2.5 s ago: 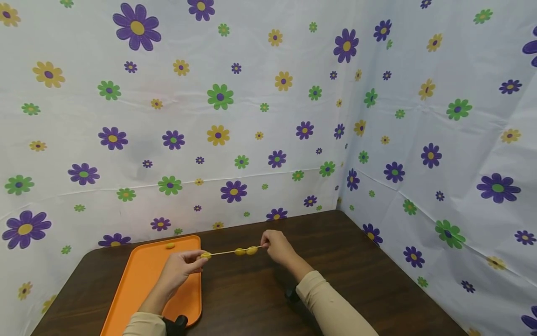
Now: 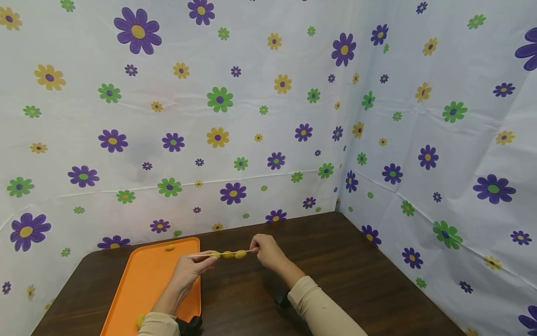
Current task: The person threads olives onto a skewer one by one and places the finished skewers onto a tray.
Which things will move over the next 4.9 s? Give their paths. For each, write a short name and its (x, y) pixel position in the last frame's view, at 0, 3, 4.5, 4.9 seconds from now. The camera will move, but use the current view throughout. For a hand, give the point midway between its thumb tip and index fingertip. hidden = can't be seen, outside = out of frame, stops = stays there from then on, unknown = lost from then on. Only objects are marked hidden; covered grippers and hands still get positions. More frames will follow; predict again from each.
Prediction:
wooden skewer with olives: (225, 255) (235, 246) stops
green olive: (215, 255) (228, 246) (224, 248) (224, 249)
green olive: (140, 320) hidden (175, 267) (182, 263)
right hand: (253, 253) (262, 247) stops

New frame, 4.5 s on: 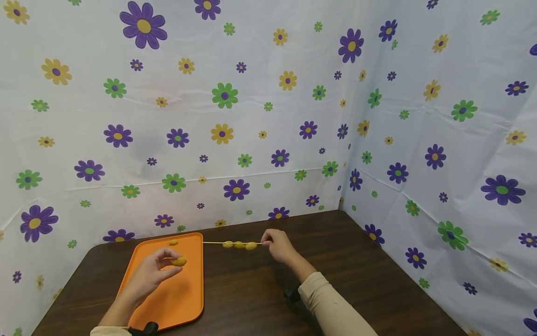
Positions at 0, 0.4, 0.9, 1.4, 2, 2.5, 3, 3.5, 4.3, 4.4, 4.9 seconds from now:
wooden skewer with olives: (235, 244) (234, 244) (230, 254) (229, 257) (226, 255) (228, 253) (230, 252) (231, 252) (228, 255) stops
green olive: (227, 245) (227, 245) (224, 255) (222, 258) (219, 257) (222, 255) (224, 253) (225, 254) (222, 256) stops
green olive: (179, 262) (186, 258) (190, 260) (191, 263) (192, 263) (194, 258) (195, 254) (199, 258) (203, 259) stops
left hand: (178, 264) (183, 258) (188, 260) (190, 262) (191, 261) (192, 258) (195, 258) (198, 261) (204, 262) stops

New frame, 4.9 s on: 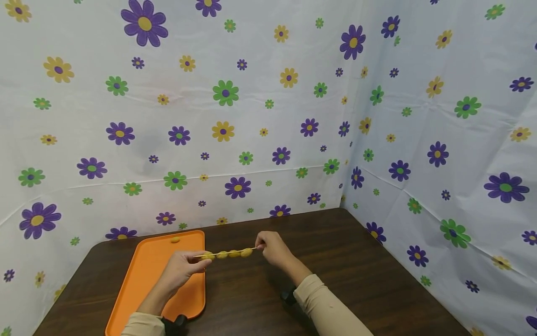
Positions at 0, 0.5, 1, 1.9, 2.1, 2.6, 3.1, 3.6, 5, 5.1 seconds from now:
wooden skewer with olives: (227, 254) (227, 253) (236, 248) (242, 243) (243, 243) (245, 241) (246, 240) (243, 241) (237, 242) (237, 242)
green olive: (222, 255) (221, 253) (229, 248) (237, 243) (237, 243) (240, 241) (240, 239) (238, 241) (232, 243) (232, 243)
green olive: (208, 257) (208, 255) (216, 249) (225, 243) (226, 243) (228, 240) (229, 239) (227, 241) (221, 243) (220, 243)
left hand: (209, 261) (209, 260) (178, 256) (158, 246) (162, 244) (170, 237) unknown
right hand: (258, 250) (257, 251) (263, 248) (269, 245) (270, 244) (272, 242) (272, 241) (269, 242) (265, 242) (264, 243)

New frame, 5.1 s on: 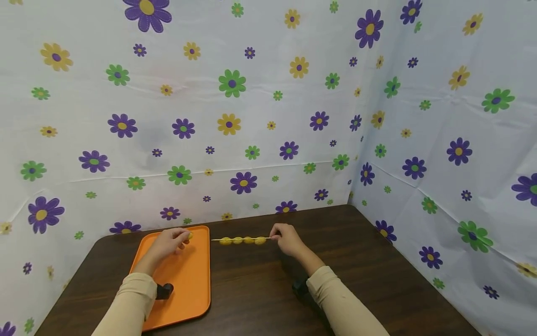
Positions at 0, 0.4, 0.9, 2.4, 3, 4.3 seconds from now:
green olive: (189, 236) (191, 240) (195, 242) (201, 247) (203, 246) (203, 240)
left hand: (187, 238) (190, 241) (194, 244) (201, 247) stops

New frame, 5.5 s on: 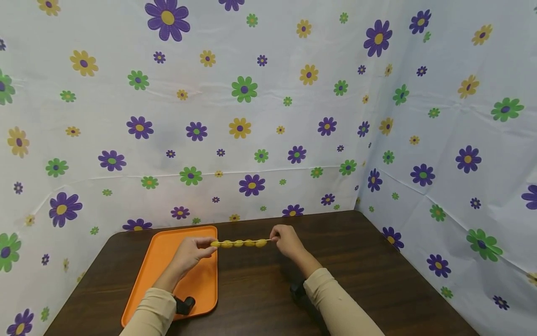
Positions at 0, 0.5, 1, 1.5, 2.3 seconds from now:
wooden skewer with olives: (243, 244) (240, 242) (226, 241) (207, 243) (199, 249)
green olive: (238, 244) (235, 242) (221, 240) (203, 242) (195, 246)
green olive: (227, 244) (223, 242) (211, 240) (195, 242) (190, 243)
green olive: (216, 244) (212, 242) (201, 238) (188, 240) (186, 239)
left hand: (215, 248) (209, 245) (178, 248) (168, 250) (167, 253)
right hand: (272, 242) (268, 242) (254, 242) (228, 246) (208, 259)

